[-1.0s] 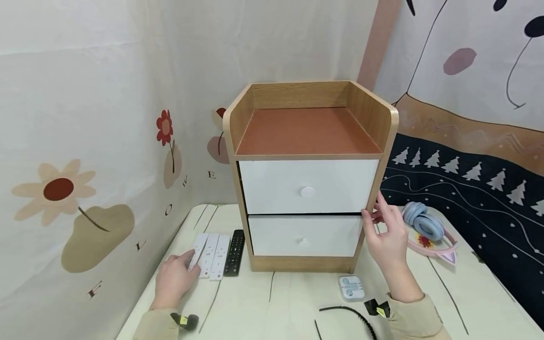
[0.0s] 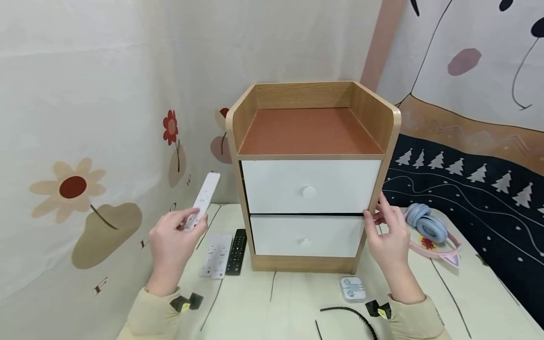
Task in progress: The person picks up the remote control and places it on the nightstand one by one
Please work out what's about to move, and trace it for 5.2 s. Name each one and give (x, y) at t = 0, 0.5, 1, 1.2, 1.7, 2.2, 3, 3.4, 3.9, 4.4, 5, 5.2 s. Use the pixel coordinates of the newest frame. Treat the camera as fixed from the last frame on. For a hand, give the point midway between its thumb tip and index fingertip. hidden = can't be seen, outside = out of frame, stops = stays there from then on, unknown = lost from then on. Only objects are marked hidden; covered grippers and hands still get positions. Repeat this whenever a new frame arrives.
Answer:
white remote control: (203, 199) (207, 154) (234, 120) (264, 126) (308, 136) (319, 138) (340, 130) stops
left hand: (192, 214) (195, 174) (218, 146) (247, 149) (290, 155) (303, 149) (328, 144) (329, 141) (324, 145) (294, 176) (223, 202) (213, 210)

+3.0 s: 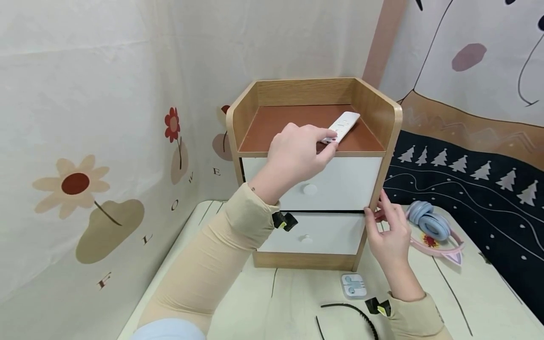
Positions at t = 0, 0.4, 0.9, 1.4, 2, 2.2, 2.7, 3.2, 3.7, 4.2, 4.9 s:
white remote control: (207, 256) (207, 256) (207, 256) (207, 256) (207, 256) (207, 256) (207, 256) (207, 256) (214, 245) stops
left hand: (329, 141) (330, 139) (325, 142) (294, 173) (224, 199) (214, 206) (207, 227) (206, 241) (205, 252) stops

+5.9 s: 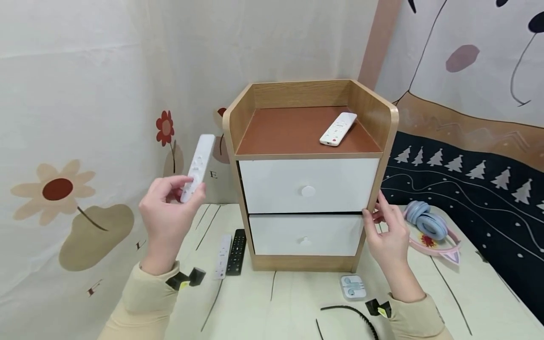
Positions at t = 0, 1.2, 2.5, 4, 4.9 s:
white remote control: (197, 169) (288, 138) (315, 133) (329, 129) (329, 129)
left hand: (188, 183) (272, 158) (303, 144) (319, 139) (285, 163)

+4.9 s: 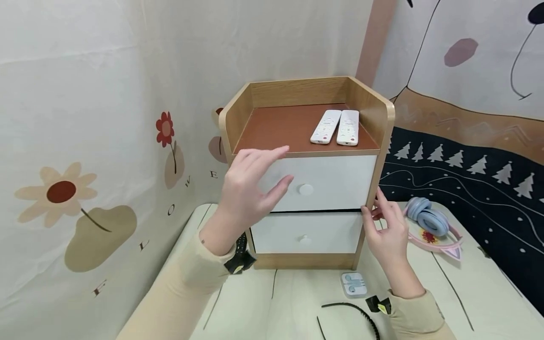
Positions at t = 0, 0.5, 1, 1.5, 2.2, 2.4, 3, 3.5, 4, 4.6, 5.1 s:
white remote control: hidden (223, 258) (223, 258) (223, 258) (224, 249) (224, 249) (223, 248) (220, 236) (220, 210) (205, 161) (202, 127)
left hand: (281, 162) (228, 187) (213, 210) (219, 230) (217, 247) (216, 250) (212, 256) (212, 243) (212, 219) (198, 175) (195, 148)

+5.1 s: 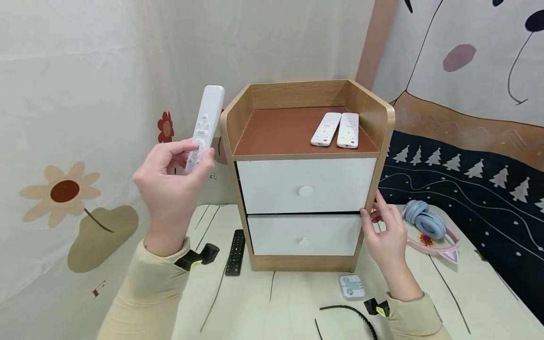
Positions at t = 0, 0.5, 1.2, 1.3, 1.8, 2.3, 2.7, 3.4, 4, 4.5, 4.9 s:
white remote control: (205, 128) (266, 132) (296, 138) (297, 138) (300, 136) (304, 134) (308, 130) stops
left hand: (195, 149) (251, 152) (281, 154) (282, 152) (286, 147) (295, 145) (303, 141) (303, 139) (284, 145) (236, 157) (210, 178)

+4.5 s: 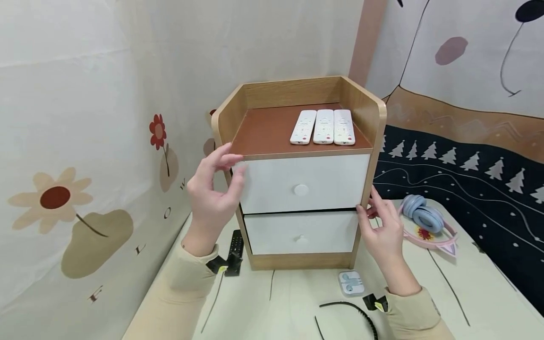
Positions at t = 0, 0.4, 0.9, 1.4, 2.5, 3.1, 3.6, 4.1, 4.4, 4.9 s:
black remote control: (235, 253) (235, 253) (235, 253) (235, 253) (229, 246) (224, 239) (195, 199) (181, 149) (191, 130) (251, 132)
left hand: (228, 157) (204, 179) (221, 215) (225, 235) (226, 255) (221, 246) (204, 209) (181, 164) (187, 149) (242, 150)

